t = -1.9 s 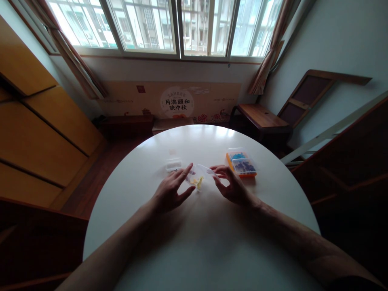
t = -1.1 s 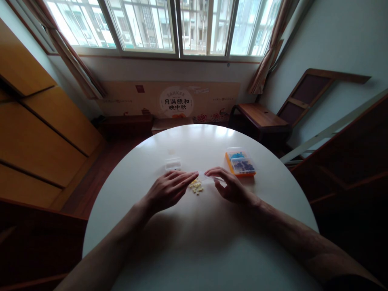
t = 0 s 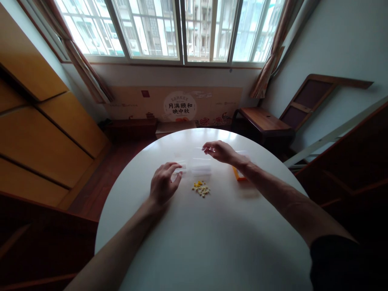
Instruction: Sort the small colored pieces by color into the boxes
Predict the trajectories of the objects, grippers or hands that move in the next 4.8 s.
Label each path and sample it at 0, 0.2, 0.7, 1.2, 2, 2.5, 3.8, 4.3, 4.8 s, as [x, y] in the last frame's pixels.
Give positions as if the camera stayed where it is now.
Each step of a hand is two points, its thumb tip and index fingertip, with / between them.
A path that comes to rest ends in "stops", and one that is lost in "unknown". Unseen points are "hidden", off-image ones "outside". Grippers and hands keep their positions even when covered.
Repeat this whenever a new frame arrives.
clear plastic hinged box: hidden hidden hidden [247, 169] [248, 176] [206, 183] [203, 182] [205, 185] [202, 178]
left hand: [181, 172]/[182, 168] [178, 173]/[183, 170] [180, 173]/[184, 171] [184, 173]/[187, 168] [191, 179]/[194, 174] [199, 194]/[198, 176] [198, 190]/[199, 177] [198, 193]/[199, 176] [189, 181]/[196, 166]
right hand: [207, 152]/[203, 151] [202, 152]/[198, 151] [209, 155]/[206, 147] [242, 172]/[239, 158] [243, 186]/[238, 173] [202, 194]/[200, 179] [207, 190]/[199, 181] [211, 184]/[205, 177] [216, 180]/[210, 170]

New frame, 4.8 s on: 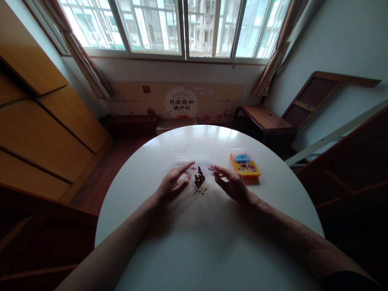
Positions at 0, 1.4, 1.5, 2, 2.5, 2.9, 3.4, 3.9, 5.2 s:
clear plastic hinged box: [202, 174] [205, 171] [205, 171] [207, 173] [207, 172] [202, 164] [224, 159] [220, 161] [221, 160]
left hand: [189, 177]/[195, 162] [189, 177]/[199, 164] [189, 177]/[199, 163] [191, 180]/[203, 170] [192, 180]/[202, 169] [188, 174]/[190, 158] [190, 176]/[193, 165] [191, 177]/[193, 167] [192, 182]/[194, 183]
right hand: [215, 176]/[210, 167] [218, 176]/[213, 169] [219, 176]/[212, 168] [219, 177]/[214, 172] [219, 176]/[215, 172] [218, 169]/[216, 167] [233, 148]/[228, 147] [228, 151]/[223, 150] [245, 163]/[243, 153]

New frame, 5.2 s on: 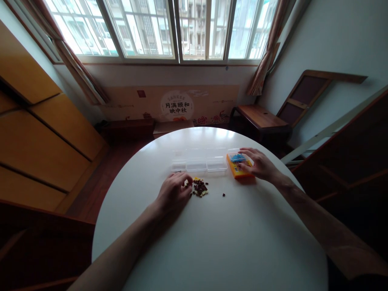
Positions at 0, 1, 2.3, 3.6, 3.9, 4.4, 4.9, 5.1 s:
clear plastic hinged box: [238, 157] [236, 161] [201, 188] [200, 177] [203, 176] [207, 170] [238, 165] [239, 167]
left hand: [189, 186]/[191, 186] [177, 185]/[181, 185] [201, 199]/[200, 180] [189, 187]/[197, 173] [191, 190]/[201, 178] [191, 180]/[194, 168] stops
right hand: [241, 164]/[238, 154] [236, 166]/[233, 156] [204, 192]/[196, 181] [215, 178]/[210, 174] [215, 179]/[212, 176] [220, 166]/[217, 166] [237, 156]/[237, 159] [240, 158]/[239, 162]

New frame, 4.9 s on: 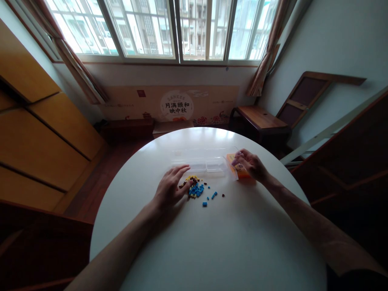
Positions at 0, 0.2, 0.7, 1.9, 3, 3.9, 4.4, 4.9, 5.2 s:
clear plastic hinged box: [237, 166] [240, 168] [245, 165] [228, 160] stops
orange hinged box: [241, 167] [241, 167] [247, 158] [247, 157] [262, 166] [201, 182] [198, 184] [198, 168] [201, 170]
left hand: [191, 181]/[191, 169] [191, 181]/[192, 169] [187, 178]/[187, 168] [181, 175]/[179, 168] [182, 175]/[180, 168] [195, 195]/[190, 168] [191, 197]/[188, 165] [184, 181]/[183, 172] [183, 182]/[183, 174]
right hand: [237, 156]/[236, 160] [239, 158]/[239, 162] [250, 157]/[248, 160] [232, 155]/[229, 147] [265, 175]/[262, 158] [208, 197]/[197, 176] [211, 178]/[199, 174] [218, 166]/[213, 164] [223, 171]/[218, 171]

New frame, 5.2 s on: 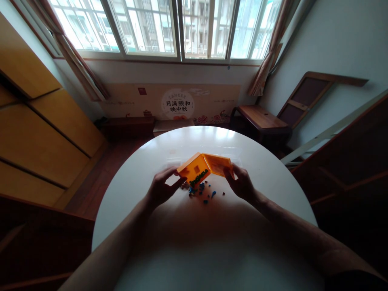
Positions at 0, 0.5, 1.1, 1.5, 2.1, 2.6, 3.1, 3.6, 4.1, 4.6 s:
orange hinged box: [203, 167] [212, 177] [214, 158] [233, 160] [214, 184] [219, 175] [245, 158] [260, 158] [249, 159] [247, 159]
left hand: [185, 179]/[185, 172] [187, 187]/[192, 178] [190, 174]/[189, 171] [196, 179]/[197, 172] [185, 179]/[191, 173] [190, 180]/[193, 173] [184, 171]/[184, 164] [165, 161]/[160, 158] [169, 166]/[165, 162] [169, 165]/[165, 161]
right hand: [225, 168]/[220, 169] [231, 183]/[224, 177] [226, 168]/[224, 164] [245, 166]/[242, 165] [225, 190]/[223, 184] [229, 180]/[228, 175] [255, 158]/[253, 157] [267, 156]/[267, 156] [256, 153]/[259, 149] [254, 158]/[256, 153]

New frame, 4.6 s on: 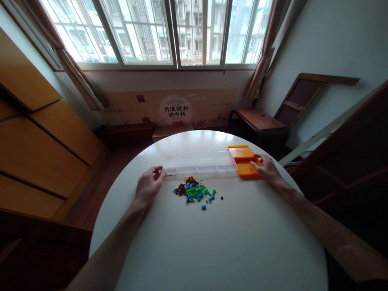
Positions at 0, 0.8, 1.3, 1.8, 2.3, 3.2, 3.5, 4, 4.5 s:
pile of small colored pieces: [194, 191] [194, 191] [199, 189] [197, 191] [168, 198] [138, 209] [144, 209] [145, 208] [153, 207]
left hand: [166, 172]/[163, 168] [164, 171]/[159, 168] [196, 195]/[192, 177] [197, 200]/[195, 176] [170, 204]/[174, 184] [147, 215]/[144, 189] [149, 225]/[144, 188] [150, 220]/[150, 188] [164, 218]/[158, 184]
right hand: [251, 161]/[253, 156] [246, 161]/[250, 154] [229, 196]/[227, 175] [195, 218]/[195, 178] [168, 211]/[169, 186] [142, 226]/[144, 190] [152, 229]/[159, 190] [148, 221]/[151, 192] [201, 210]/[197, 185]

